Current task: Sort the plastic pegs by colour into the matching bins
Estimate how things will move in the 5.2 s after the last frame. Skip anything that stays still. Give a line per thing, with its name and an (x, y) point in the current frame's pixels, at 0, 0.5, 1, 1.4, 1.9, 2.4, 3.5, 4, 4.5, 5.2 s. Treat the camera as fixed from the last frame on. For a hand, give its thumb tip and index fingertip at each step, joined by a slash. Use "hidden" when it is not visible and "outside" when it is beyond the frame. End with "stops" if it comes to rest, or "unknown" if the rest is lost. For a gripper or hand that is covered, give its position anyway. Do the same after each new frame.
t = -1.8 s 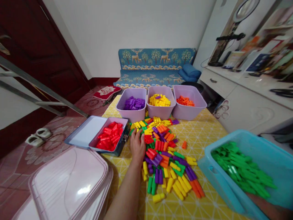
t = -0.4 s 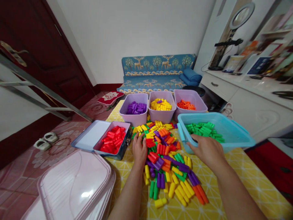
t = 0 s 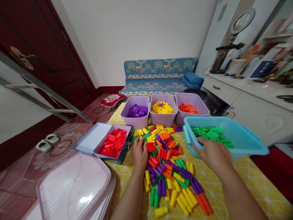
bunch of purple pegs: hidden hidden hidden hidden (162, 147) (162, 147) (159, 145) (158, 146) (157, 144) (127, 121)
left hand: (145, 143)/(146, 138) (144, 141)/(148, 138) (155, 145)/(154, 139) (155, 145)/(156, 141) (152, 144)/(154, 140) (155, 146)/(157, 142) (157, 148)/(156, 138) (151, 145)/(151, 144) (148, 143)/(148, 140) (131, 121)/(125, 109)
right hand: (195, 145)/(196, 142) (165, 147)/(167, 132) (166, 152)/(160, 140) (166, 150)/(162, 145) (173, 145)/(169, 140) (175, 144)/(173, 139) (162, 148)/(159, 141) (167, 142)/(165, 141) (162, 145)/(163, 140) (164, 144)/(163, 140)

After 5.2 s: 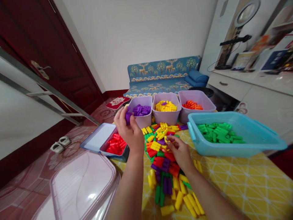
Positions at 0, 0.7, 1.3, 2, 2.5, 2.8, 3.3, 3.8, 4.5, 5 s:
bunch of yellow pegs: hidden hidden (166, 138) (168, 137) (166, 139) (166, 109) hidden hidden hidden hidden
left hand: (133, 117)/(127, 106) (165, 135)/(170, 125) (157, 143)/(164, 137) (160, 138)/(163, 137) (162, 144)/(162, 140) (160, 139)/(159, 139) (158, 137)/(158, 138) (160, 144)/(161, 132) (159, 139)/(164, 134) (164, 141)/(164, 134)
right hand: (167, 141)/(167, 138) (173, 139)/(172, 136) (171, 141)/(171, 135) (169, 141)/(170, 134) (169, 141)/(169, 137) (174, 119)/(177, 110) (167, 133)/(168, 129) (171, 141)/(167, 131) (166, 139)/(165, 136) (169, 137)/(168, 130)

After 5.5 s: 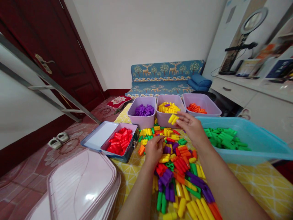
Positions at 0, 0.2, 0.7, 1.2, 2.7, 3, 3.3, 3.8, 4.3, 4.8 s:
pile of mixed-colour pegs: (172, 167) (172, 167) (172, 167) (172, 167) (172, 167) (172, 167) (172, 167) (172, 167) (170, 161) (170, 161)
yellow peg piece: hidden hidden (167, 138) (166, 144) hidden hidden hidden hidden hidden hidden
small purple peg: (167, 105) (167, 105) (167, 105) (167, 105) (166, 105) (159, 91) hidden hidden hidden hidden
left hand: (162, 141)/(165, 138) (162, 141)/(166, 139) (163, 142)/(165, 138) (163, 141)/(165, 137) (169, 125)/(165, 116) (168, 125)/(165, 115) (167, 124)/(168, 112) outside/(169, 165) (165, 163)/(159, 143) (163, 147)/(163, 137)
right hand: (176, 122)/(176, 115) (171, 124)/(170, 118) (169, 141)/(167, 135) (167, 142)/(166, 139) (166, 99)/(166, 98) (163, 98)/(160, 95) (168, 113)/(161, 107) outside/(225, 212) (178, 163)/(179, 144) (170, 145)/(170, 137)

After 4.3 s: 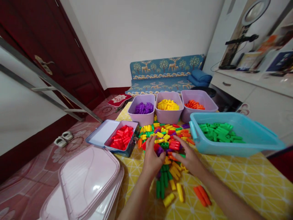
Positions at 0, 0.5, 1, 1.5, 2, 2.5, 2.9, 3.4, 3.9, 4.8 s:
purple peg piece: hidden (158, 139) (153, 136) (159, 139) hidden hidden hidden hidden hidden hidden
bunch of red pegs: hidden hidden hidden (170, 146) (169, 145) (127, 128) hidden hidden hidden hidden
red peg piece: hidden hidden hidden hidden hidden (170, 139) (167, 137) (156, 136) (160, 137) (155, 135)
purple peg piece: hidden hidden hidden hidden hidden hidden hidden (172, 141) (169, 139) (163, 139)
left hand: (163, 156)/(158, 137) (162, 141)/(162, 132) (155, 133)/(156, 131) (156, 133)/(160, 135) (166, 138)/(164, 130) (128, 132)/(134, 125) (168, 139)/(165, 133) (157, 136)/(156, 133) (158, 135)/(158, 131) (154, 135)/(153, 132)
right hand: (176, 154)/(176, 138) (169, 139)/(169, 132) (170, 137)/(169, 138) (168, 139)/(168, 144) (170, 139)/(169, 143) (171, 138)/(170, 135) (170, 141)/(169, 132) (173, 144)/(169, 135) (173, 137)/(170, 134) (166, 140)/(165, 136)

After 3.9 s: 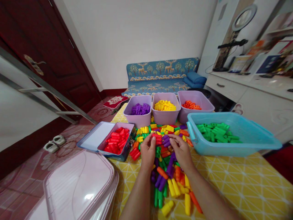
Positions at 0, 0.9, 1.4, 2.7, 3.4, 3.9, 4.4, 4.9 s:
purple peg piece: hidden hidden hidden (163, 145) (162, 138) (163, 140) (162, 140) hidden
left hand: (155, 137)/(155, 133) (151, 137)/(150, 134) (151, 137)/(152, 134) (161, 144)/(160, 134) (162, 140)/(159, 133) (161, 140)/(162, 137) (157, 139)/(158, 137) (153, 140)/(155, 136)
right hand: (171, 139)/(168, 136) (163, 142)/(162, 138) (160, 130)/(158, 126) (165, 146)/(161, 136) (164, 138)/(164, 134) (164, 141)/(162, 133) (165, 137)/(164, 134) (161, 124)/(160, 116)

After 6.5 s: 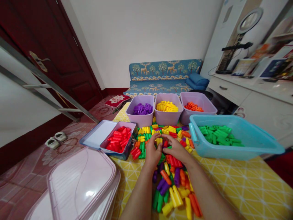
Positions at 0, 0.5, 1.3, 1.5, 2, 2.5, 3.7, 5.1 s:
yellow peg piece: (159, 141) (160, 144) (168, 142) hidden hidden hidden hidden hidden
bunch of yellow pegs: hidden hidden hidden hidden (166, 136) (167, 140) (167, 134) (188, 108)
left hand: (161, 144)/(161, 134) (157, 138)/(158, 137) (154, 139)/(157, 138) (154, 140)/(156, 137) (155, 141)/(157, 137) (170, 145)/(168, 136) (160, 145)/(161, 137) (157, 143)/(159, 139)
right hand: (163, 149)/(160, 136) (158, 145)/(158, 141) (170, 140)/(166, 136) (176, 118)/(177, 111) (164, 138)/(162, 134) (168, 135)/(164, 138) (169, 134)/(168, 131) (164, 141)/(163, 141)

